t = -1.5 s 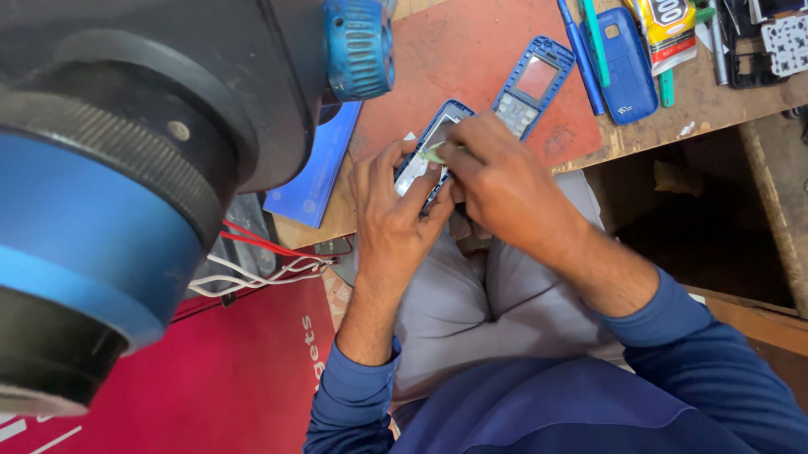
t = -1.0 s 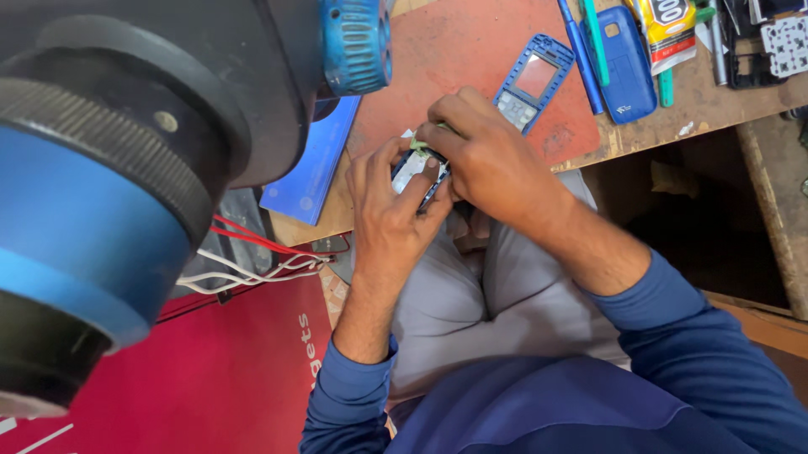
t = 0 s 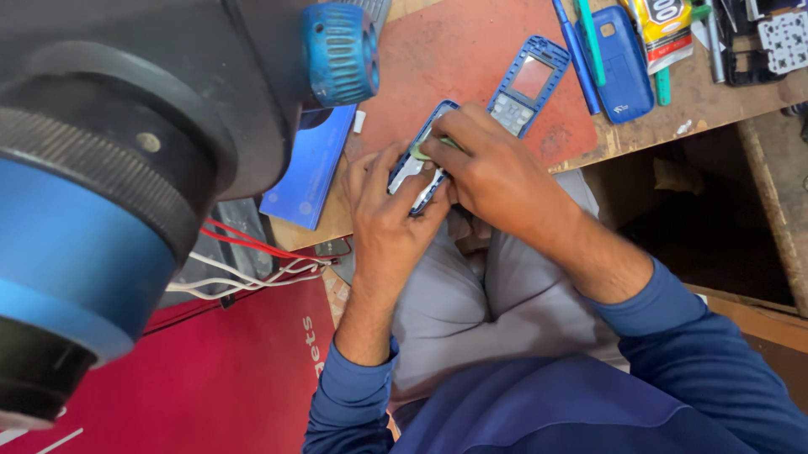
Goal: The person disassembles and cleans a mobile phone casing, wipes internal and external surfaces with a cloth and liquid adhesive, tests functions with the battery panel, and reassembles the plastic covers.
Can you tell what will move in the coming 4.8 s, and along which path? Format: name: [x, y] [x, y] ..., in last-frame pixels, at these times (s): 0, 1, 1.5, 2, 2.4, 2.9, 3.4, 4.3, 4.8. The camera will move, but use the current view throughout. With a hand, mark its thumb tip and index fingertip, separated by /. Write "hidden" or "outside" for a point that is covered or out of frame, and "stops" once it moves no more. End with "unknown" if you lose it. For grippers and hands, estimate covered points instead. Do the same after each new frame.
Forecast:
light green cloth: [420, 151] [434, 140] [453, 133] [451, 152] [431, 157] [432, 148] [442, 154] [446, 149] [447, 132]
right hand: [448, 182]/[427, 147] [452, 172]/[438, 136] [464, 161]/[452, 132] [469, 170]/[454, 147] [460, 168]/[441, 141] [457, 173]/[442, 141] [457, 173]/[440, 142] [458, 165]/[445, 132] [458, 173]/[448, 133]

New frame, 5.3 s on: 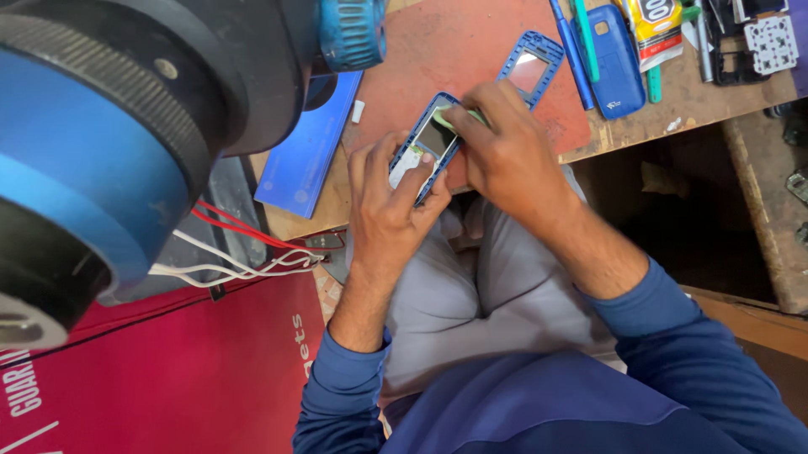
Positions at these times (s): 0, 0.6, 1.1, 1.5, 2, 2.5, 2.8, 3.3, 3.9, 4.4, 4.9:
blue mobile phone body: [427, 146] [428, 146] [428, 143] [433, 169] [452, 231] [447, 236] [455, 243] [495, 271] [500, 271] [500, 266] [541, 287]
blue phone front cover with keypad: [528, 73] [528, 73] [528, 73] [533, 83] [520, 98] [549, 141] [500, 248] [515, 302] [510, 311] [513, 307] [559, 322]
left hand: [437, 176]/[429, 157] [437, 176]/[429, 157] [434, 172]/[423, 157] [451, 194]/[380, 163] [472, 251]/[448, 201] [446, 239]/[448, 203] [413, 234]/[467, 200] [437, 240]/[500, 215] [448, 245]/[508, 214] [497, 269]/[508, 236] [527, 297]/[521, 288]
right hand: [462, 144]/[449, 112] [481, 125]/[463, 105] [603, 66]/[631, 2] [478, 163]/[482, 98] [504, 137]/[547, 81] [538, 162]/[553, 139] [493, 276]/[492, 254] [491, 342]/[505, 227] [497, 325]/[508, 232] [502, 326]/[520, 235] [550, 313]/[537, 270]

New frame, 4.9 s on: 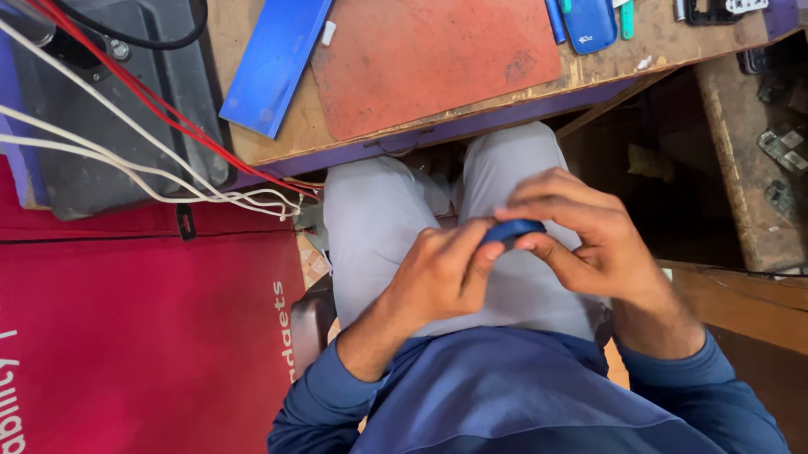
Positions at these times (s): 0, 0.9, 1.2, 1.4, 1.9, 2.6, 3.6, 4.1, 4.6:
blue mobile phone body: [510, 232] [505, 218] [506, 211] [510, 202] [499, 200] [471, 192] [484, 194] [486, 191] [496, 185]
blue phone front cover with keypad: [510, 230] [505, 215] [505, 209] [510, 199] [499, 197] [470, 193] [484, 195] [486, 192] [497, 186]
left hand: [496, 244]/[493, 239] [472, 243]/[478, 195] [464, 225]/[468, 191] [465, 229]/[468, 189] [480, 229]/[485, 201] [463, 213]/[463, 167] [467, 214]/[473, 172] [466, 220]/[473, 165] [485, 246]/[470, 164]
right hand: [516, 254]/[504, 209] [527, 218]/[531, 190] [531, 211]/[536, 185] [536, 212]/[541, 175] [527, 199]/[525, 165] [489, 216]/[479, 178] [470, 244]/[485, 177] [501, 214]/[487, 167] [516, 199]/[493, 165]

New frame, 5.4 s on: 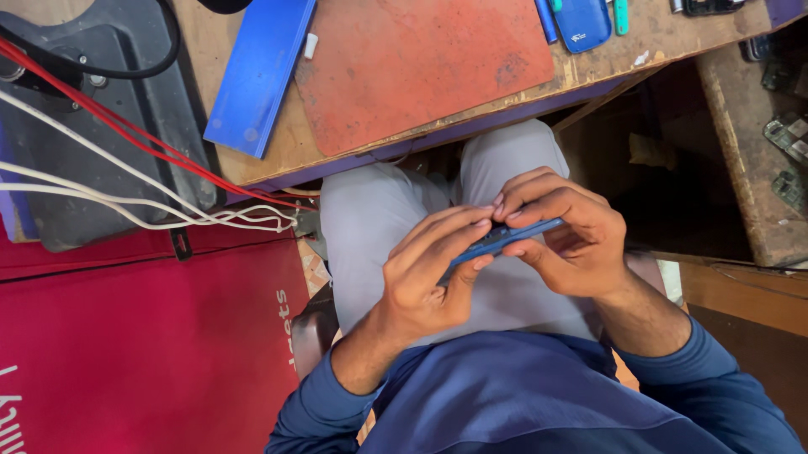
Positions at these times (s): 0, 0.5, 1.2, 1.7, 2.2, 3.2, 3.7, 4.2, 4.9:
blue mobile phone body: [505, 238] [517, 233] [521, 276] [508, 271] [488, 249] [476, 198] [475, 198] [475, 195] [480, 185]
blue phone front cover with keypad: [504, 236] [515, 231] [523, 276] [509, 269] [489, 247] [476, 198] [476, 197] [476, 195] [479, 186]
left hand: [492, 249]/[482, 222] [485, 262]/[489, 224] [520, 304]/[523, 259] [502, 278]/[498, 250] [494, 266]/[500, 254] [464, 225]/[470, 193] [454, 211]/[469, 190] [459, 216]/[469, 187] [463, 205]/[458, 173]
right hand: [503, 251]/[513, 223] [516, 248]/[533, 217] [502, 232]/[484, 211] [509, 284]/[522, 253] [504, 269]/[524, 264] [479, 258]/[469, 199] [475, 254]/[462, 199] [481, 248]/[465, 193] [483, 215]/[470, 194]

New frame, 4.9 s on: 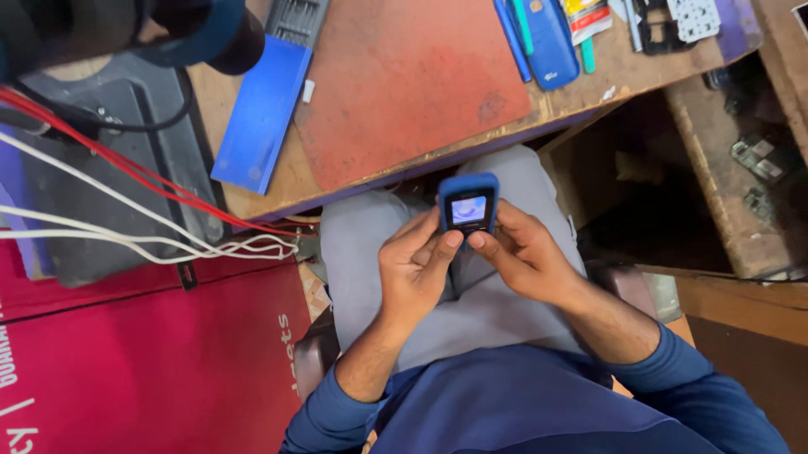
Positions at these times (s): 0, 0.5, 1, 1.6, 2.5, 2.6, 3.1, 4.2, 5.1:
blue mobile phone body: [468, 211] [425, 121] [456, 124] [444, 123] stops
blue screwdriver: [513, 40] [513, 40] [513, 40] [513, 40] [513, 40] [513, 40] [513, 40] [492, 6] outside
left hand: [454, 229]/[448, 199] [433, 145]/[423, 120] [473, 136]/[469, 107] [405, 120]/[406, 108] [405, 126]/[402, 118] [409, 124]/[403, 116] [445, 125]/[445, 104] [382, 117]/[382, 112] [389, 120]/[377, 111]
right hand: [474, 237]/[461, 217] [453, 147]/[443, 102] [559, 65]/[545, 51] [546, 99]/[553, 83] [548, 70]/[559, 61] [550, 68]/[560, 58] [461, 126]/[465, 125] [492, 14]/outside [464, 20]/outside

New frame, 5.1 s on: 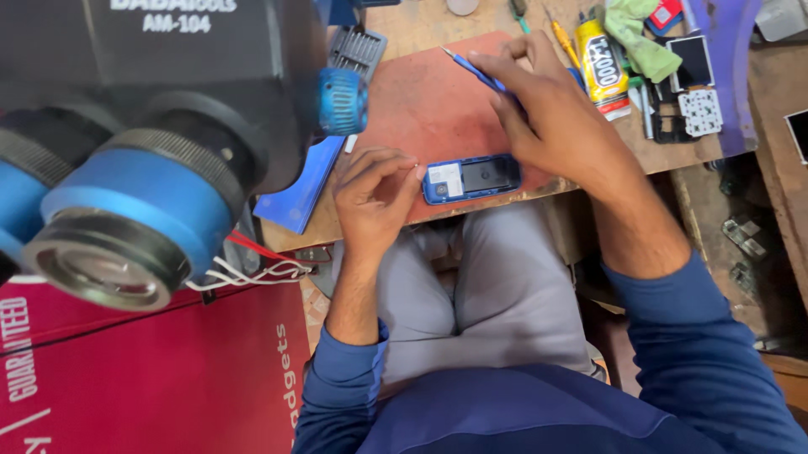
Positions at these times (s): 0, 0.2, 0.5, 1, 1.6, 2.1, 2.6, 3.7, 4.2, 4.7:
blue mobile phone body: [471, 178] [471, 178] [471, 178] [471, 178] [471, 178] [471, 178] [460, 181] [500, 172] stops
blue screwdriver: [495, 79] [505, 100] [540, 82] [524, 95] [491, 135] [470, 147] [448, 135] hidden hidden [424, 145]
left hand: [419, 169]/[410, 161] [423, 169]/[411, 164] [424, 166]/[414, 160] [429, 168]/[420, 163] [433, 172]/[424, 167] [432, 174]/[423, 168] [402, 187]/[422, 164] [432, 152]/[429, 130] [405, 175]/[396, 157] [434, 203]/[380, 140]
right hand: [503, 97]/[480, 56] [509, 110]/[505, 89] [527, 93]/[550, 58] [512, 109]/[575, 70] [477, 151]/[543, 112] [466, 162]/[511, 130] [451, 153]/[476, 111] [386, 162]/[382, 100] [382, 165]/[368, 116] [399, 165]/[416, 118]

